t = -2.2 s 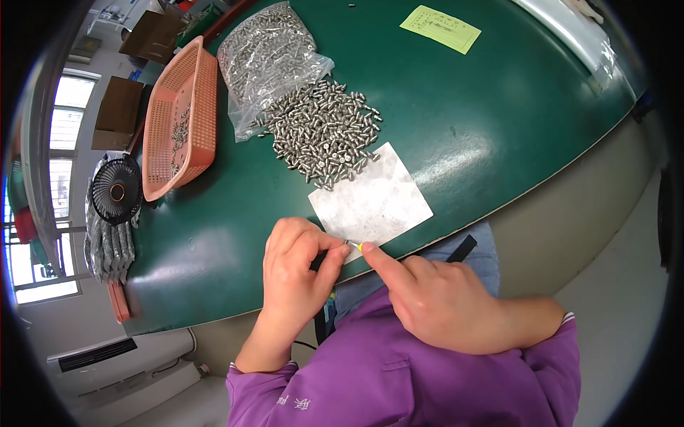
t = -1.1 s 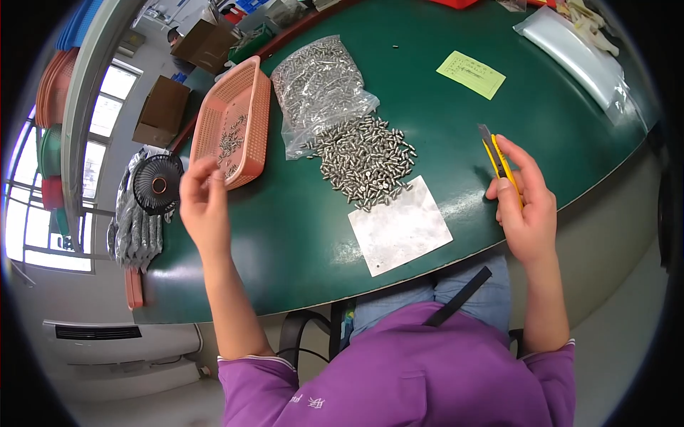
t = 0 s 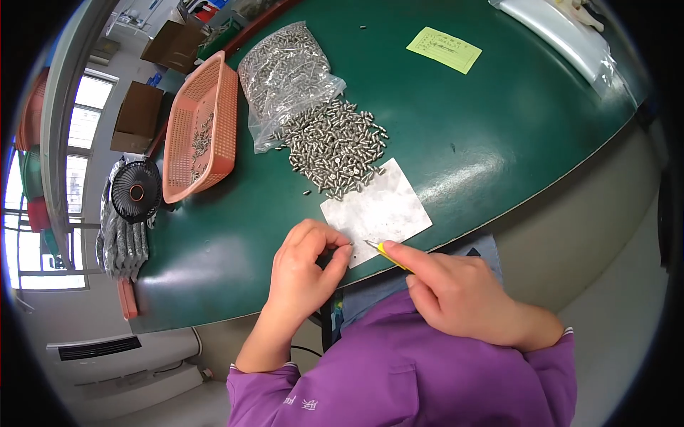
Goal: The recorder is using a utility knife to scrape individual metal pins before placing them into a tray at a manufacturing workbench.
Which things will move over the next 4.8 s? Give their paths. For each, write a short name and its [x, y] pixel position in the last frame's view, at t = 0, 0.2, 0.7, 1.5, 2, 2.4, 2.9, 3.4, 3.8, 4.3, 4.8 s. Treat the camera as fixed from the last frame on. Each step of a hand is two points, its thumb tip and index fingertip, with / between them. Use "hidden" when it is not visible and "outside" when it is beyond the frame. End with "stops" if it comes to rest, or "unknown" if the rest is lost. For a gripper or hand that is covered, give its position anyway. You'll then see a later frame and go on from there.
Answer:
yellow utility knife: [387, 252] [371, 251] [369, 252] [463, 181] [480, 144] [481, 146] [456, 198] [372, 256] stops
small metal pin: [352, 244] [354, 246] [355, 247] [326, 242] hidden hidden hidden hidden hidden hidden hidden
small metal pin: hidden hidden hidden hidden hidden [303, 176] [338, 237] [357, 251] stops
left hand: [346, 249]/[338, 247] [349, 253]/[340, 250] [351, 254]/[341, 253] [327, 245]/[321, 239] [161, 173]/[150, 166] [296, 184]/[293, 178] [331, 241]/[325, 239] [352, 255]/[343, 257] [353, 254]/[344, 258] [354, 255]/[346, 258] [351, 253]/[343, 253]
right hand: [415, 279]/[394, 243] [403, 286]/[382, 250] [400, 289]/[378, 249] [470, 206]/[459, 157] [485, 167]/[481, 123] [487, 167]/[482, 123] [464, 218]/[452, 173] [403, 293]/[381, 253] [403, 294]/[380, 254] unknown

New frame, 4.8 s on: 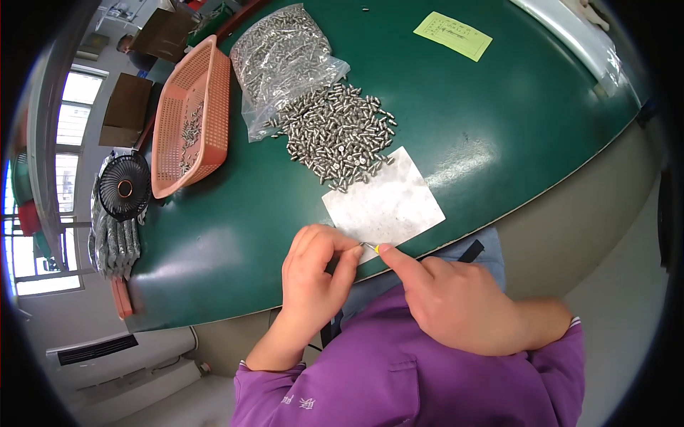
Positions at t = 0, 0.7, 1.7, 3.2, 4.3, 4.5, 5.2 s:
yellow utility knife: [378, 249] [480, 152] [429, 243] [463, 188] [481, 150] [481, 150] [444, 233]
small metal pin: hidden hidden [358, 246] [326, 241] hidden hidden hidden
small metal pin: hidden hidden hidden hidden [322, 182] [316, 187] [359, 241]
left hand: [355, 249]/[347, 249] [140, 180]/[131, 171] [349, 247]/[343, 246] [324, 243]/[319, 237] [316, 187]/[310, 182] [310, 192]/[304, 188] [353, 246]/[348, 241]
right hand: [418, 290]/[392, 247] [485, 175]/[478, 128] [442, 258]/[421, 218] [469, 209]/[462, 158] [485, 171]/[480, 124] [484, 170]/[480, 126] [453, 250]/[439, 205]

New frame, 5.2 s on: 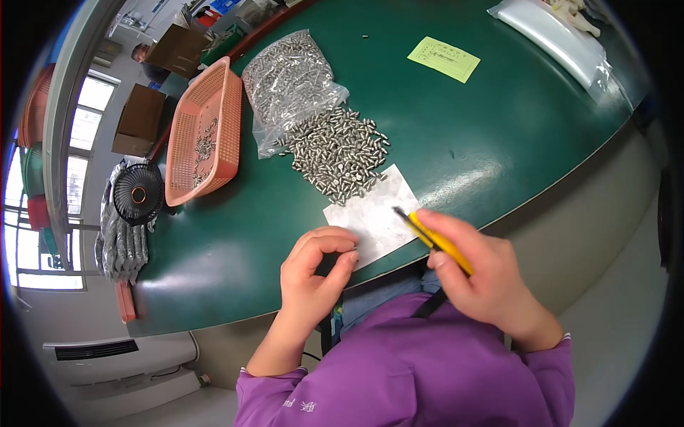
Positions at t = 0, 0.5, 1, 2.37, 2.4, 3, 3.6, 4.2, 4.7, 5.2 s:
yellow utility knife: [431, 238] [378, 256] [374, 256] [468, 154] [468, 154] [468, 155] [385, 258] [371, 257] [369, 254] [464, 160]
small metal pin: hidden hidden hidden hidden hidden [320, 191] [356, 252] [357, 252] [358, 250] [314, 244]
left hand: [351, 253]/[346, 248] [352, 258]/[348, 250] [351, 256]/[346, 254] [169, 174]/[168, 164] [174, 175]/[172, 165] [311, 195]/[311, 187] [351, 258]/[344, 253] [352, 258]/[346, 257] [353, 257]/[347, 255] [306, 244]/[304, 239]
right hand: [440, 254]/[425, 212] [408, 289]/[389, 253] [404, 293]/[384, 255] [472, 175]/[467, 131] [472, 176]/[466, 131] [471, 175]/[467, 132] [415, 284]/[395, 246] [401, 293]/[381, 256] [409, 292]/[382, 253] [467, 179]/[461, 136]

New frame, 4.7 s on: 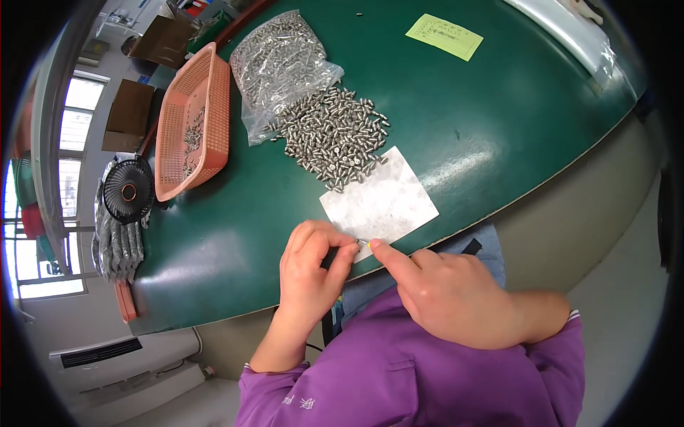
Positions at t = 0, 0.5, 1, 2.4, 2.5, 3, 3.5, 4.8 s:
yellow utility knife: [370, 246] [469, 144] [469, 144] [471, 146] [470, 158] [374, 245] [368, 245] [467, 149]
small metal pin: [357, 241] [310, 238] hidden hidden hidden hidden hidden hidden
small metal pin: hidden hidden hidden [299, 184] [322, 214] [355, 243] [356, 242] hidden
left hand: [352, 248]/[346, 247] [302, 237]/[299, 233] [250, 176]/[246, 168] [295, 190]/[291, 188] [313, 220]/[308, 220] [346, 248]/[341, 246] [351, 248]/[343, 250] [221, 218]/[215, 217]
right hand: [412, 284]/[383, 244] [473, 164]/[466, 117] [472, 164]/[464, 118] [475, 166]/[469, 123] [474, 179]/[466, 134] [408, 277]/[385, 245] [410, 284]/[377, 244] [474, 170]/[464, 124]

